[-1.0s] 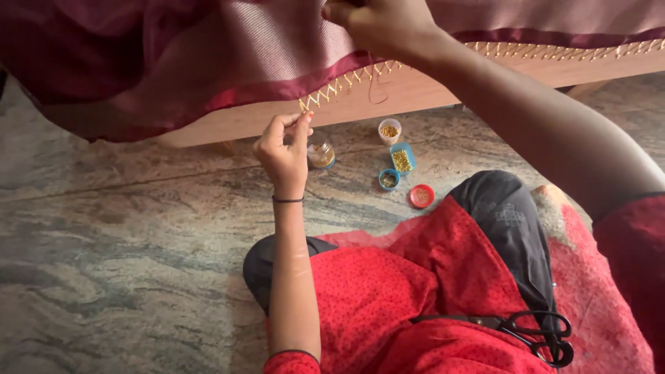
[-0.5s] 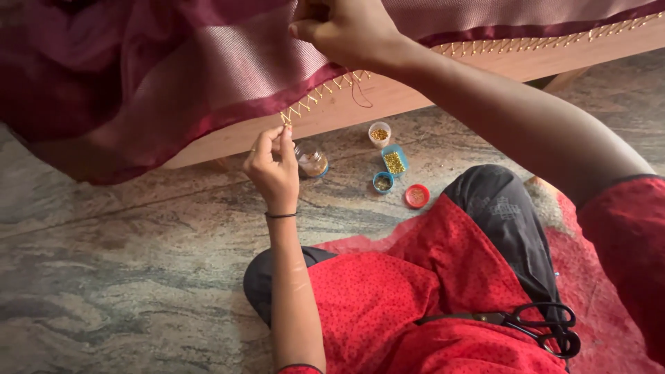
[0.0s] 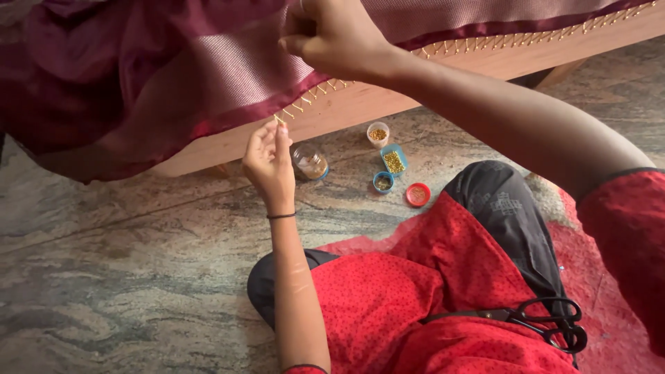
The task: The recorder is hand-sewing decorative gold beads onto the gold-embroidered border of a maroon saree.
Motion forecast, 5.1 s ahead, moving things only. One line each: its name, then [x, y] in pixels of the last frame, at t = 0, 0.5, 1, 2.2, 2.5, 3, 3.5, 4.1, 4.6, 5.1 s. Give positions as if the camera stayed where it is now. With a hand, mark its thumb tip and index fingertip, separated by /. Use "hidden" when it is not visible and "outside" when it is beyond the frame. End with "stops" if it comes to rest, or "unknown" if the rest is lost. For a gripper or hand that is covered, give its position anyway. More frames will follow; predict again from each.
sewing needle with maroon thread: [281, 42] [296, 78] [308, 56] [488, 154] [479, 155] [472, 160] [476, 148] [409, 153] [406, 165] [408, 160]
small gold bead: hidden hidden hidden hidden hidden hidden [391, 167] [396, 144] [392, 152] [406, 158]
left hand: [283, 128]/[275, 121] [279, 129]/[279, 129] [277, 130]/[276, 133] [374, 172]/[373, 169] [405, 176]/[403, 175] [394, 176]/[389, 174] [391, 167]/[391, 167] [390, 148]/[391, 139] [384, 154]/[383, 141] [406, 158]/[395, 141]
right hand: [288, 44]/[294, 41] [302, 78]/[304, 75] [314, 52]/[316, 52] [498, 157]/[492, 153] [488, 160]/[482, 156] [477, 166]/[474, 161] [481, 153]/[483, 144] [415, 160]/[415, 157] [414, 171]/[412, 167] [411, 163]/[414, 162]

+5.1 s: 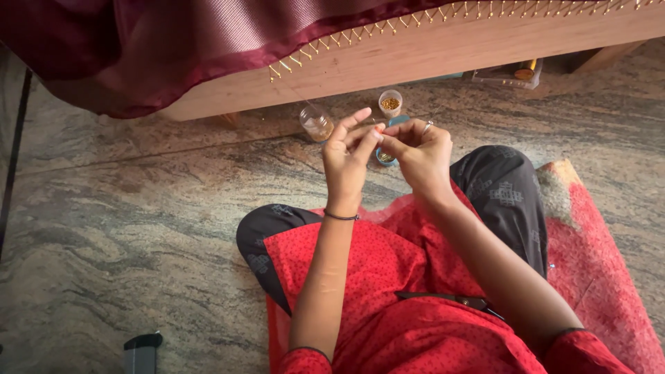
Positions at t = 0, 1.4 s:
left hand: [374, 129]/[368, 110] [249, 99]/[247, 94]
right hand: [381, 135]/[385, 134] [593, 200]/[591, 189]

